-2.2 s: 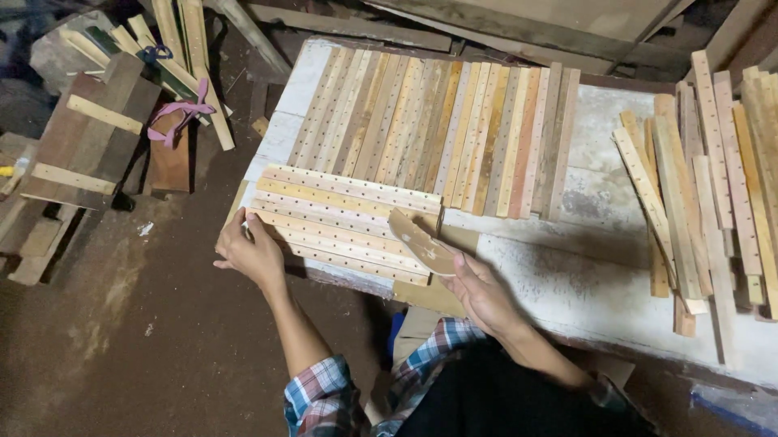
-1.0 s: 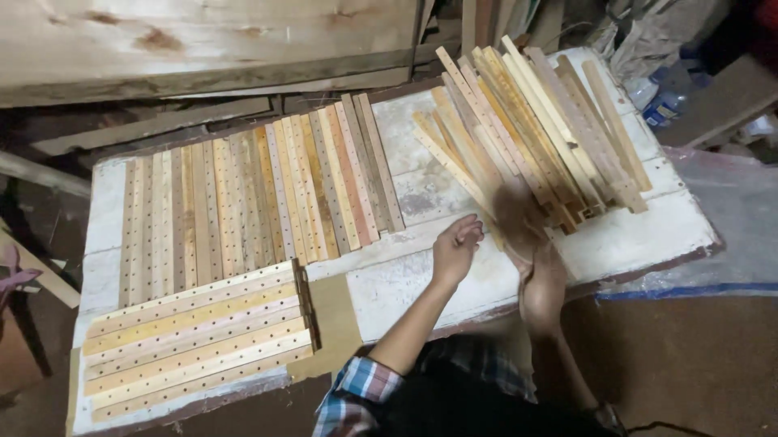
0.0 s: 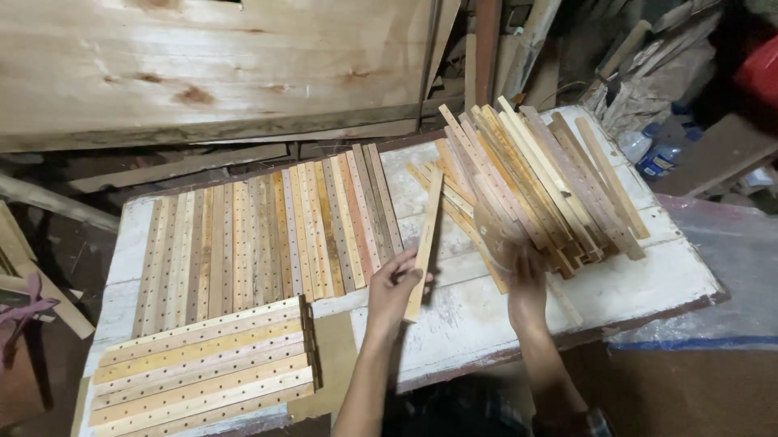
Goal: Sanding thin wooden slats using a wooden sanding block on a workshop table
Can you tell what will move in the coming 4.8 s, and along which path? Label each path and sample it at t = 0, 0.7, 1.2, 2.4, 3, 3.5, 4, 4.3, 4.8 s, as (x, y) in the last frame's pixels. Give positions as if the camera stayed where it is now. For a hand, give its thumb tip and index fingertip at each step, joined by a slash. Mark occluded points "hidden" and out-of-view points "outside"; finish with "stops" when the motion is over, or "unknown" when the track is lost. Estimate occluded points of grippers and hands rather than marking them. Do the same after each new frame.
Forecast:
round brown sanding pad: (501, 237) (387, 242) (451, 228) (420, 233) (412, 235) (329, 244) (354, 242) (399, 236) (329, 250)
pale thin wooden slat: (424, 243) (379, 257) (387, 247) (391, 249) (391, 253) (391, 253) (390, 250) (393, 252) (391, 257)
left hand: (422, 275)/(414, 251) (301, 270)/(347, 253) (314, 265)/(323, 244) (318, 270)/(323, 259) (317, 273)/(320, 262) stops
right hand: (523, 251)/(512, 240) (399, 267)/(389, 244) (446, 246)/(443, 228) (429, 256)/(422, 238) (417, 257)/(410, 237) (345, 282)/(338, 256) (359, 273)/(353, 250) (398, 264)/(392, 246) (338, 289)/(331, 268)

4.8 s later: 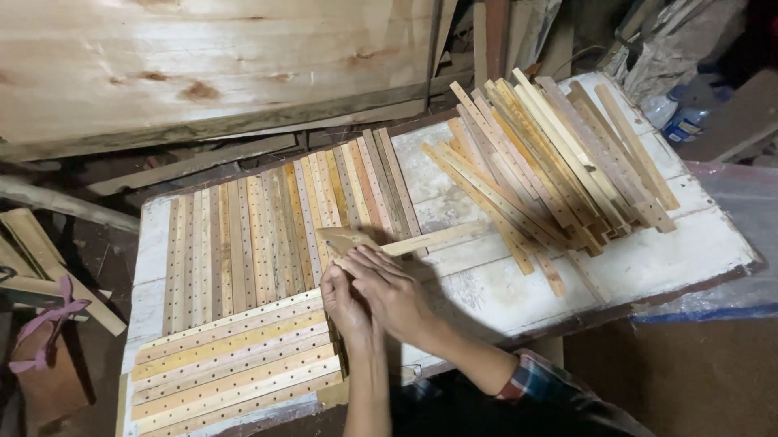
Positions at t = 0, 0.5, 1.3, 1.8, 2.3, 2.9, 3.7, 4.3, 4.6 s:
round brown sanding pad: (348, 242) (430, 227) (436, 226) (448, 218) (423, 216) (409, 236) (341, 248) (478, 221) (446, 230)
left hand: (334, 267)/(336, 259) (333, 273)/(333, 263) (332, 271)/(333, 262) (335, 271)/(335, 262) (341, 268)/(330, 260) (345, 279)/(342, 270) (347, 278)/(342, 270) (336, 269)/(330, 262) (332, 274)/(323, 261)
right hand: (359, 280)/(351, 259) (436, 254)/(428, 238) (425, 245)/(418, 226) (448, 246)/(442, 228) (430, 248)/(423, 230) (409, 254)/(402, 236) (356, 287)/(350, 264) (474, 242)/(473, 228) (435, 254)/(428, 233)

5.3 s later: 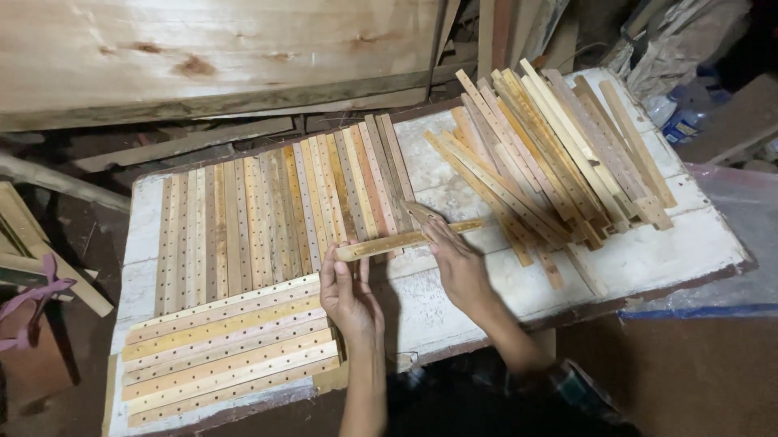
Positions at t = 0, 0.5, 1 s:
round brown sanding pad: (424, 216) (435, 218) (444, 221)
right hand: (434, 249)/(425, 230) (438, 247)/(431, 228) (447, 240)/(440, 222)

